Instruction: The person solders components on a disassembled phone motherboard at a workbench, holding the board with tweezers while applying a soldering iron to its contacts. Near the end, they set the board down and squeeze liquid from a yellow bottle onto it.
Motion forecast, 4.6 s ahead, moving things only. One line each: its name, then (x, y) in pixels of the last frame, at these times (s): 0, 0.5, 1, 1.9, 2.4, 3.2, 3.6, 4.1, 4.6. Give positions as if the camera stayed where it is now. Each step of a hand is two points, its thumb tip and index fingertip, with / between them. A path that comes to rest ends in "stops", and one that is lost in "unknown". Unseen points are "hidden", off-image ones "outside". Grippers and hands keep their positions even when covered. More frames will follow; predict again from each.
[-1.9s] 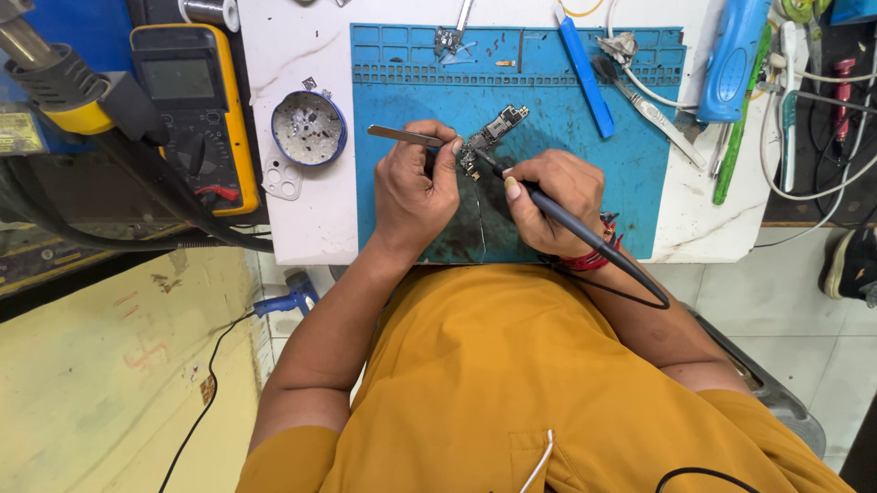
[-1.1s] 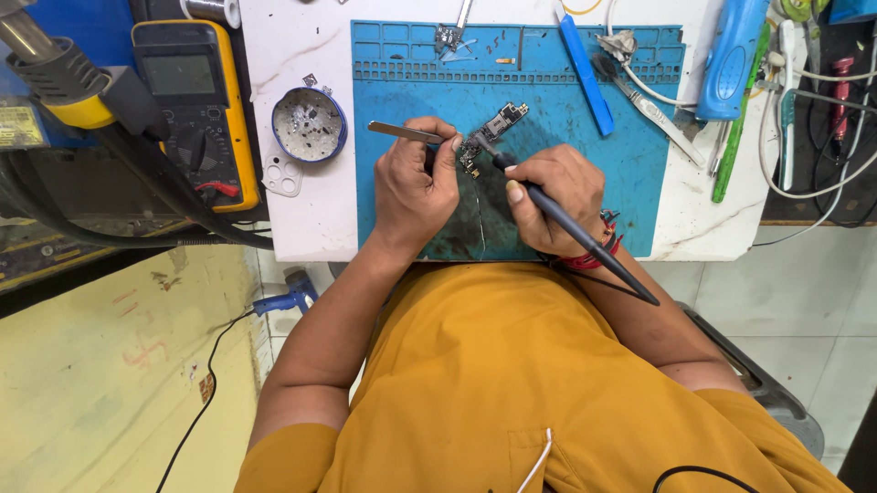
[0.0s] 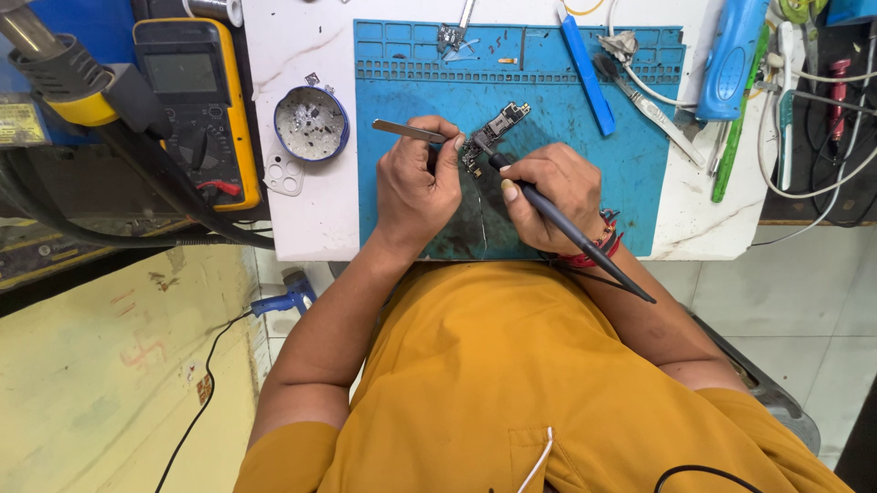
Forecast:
dark grey soldering iron: (537, 201) (538, 202) (518, 171) (549, 198) (546, 200) (543, 200) (543, 199) (542, 202) (539, 205)
phone motherboard: (491, 131) (491, 134) (483, 147) (494, 149) stops
right hand: (509, 179)/(512, 172) (510, 179)/(512, 173) (501, 155)/(499, 126) (517, 173)/(520, 173) (513, 175)/(520, 175) stops

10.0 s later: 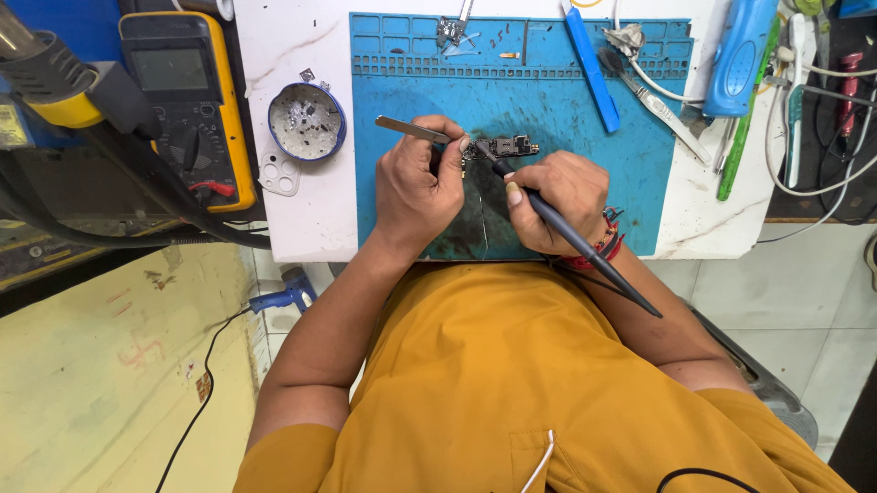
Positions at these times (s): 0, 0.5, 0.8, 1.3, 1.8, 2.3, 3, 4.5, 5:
phone motherboard: (497, 147) (499, 145) (498, 144) (496, 140) (497, 141) (499, 140) (498, 139) (484, 164) (484, 162)
right hand: (514, 182)/(519, 182) (509, 179)/(515, 178) (502, 180)/(509, 178) (498, 174)/(504, 166) (519, 174)/(523, 176) (512, 172)/(517, 174) (512, 170)/(519, 172) (511, 170)/(516, 166) (509, 169)/(515, 165)

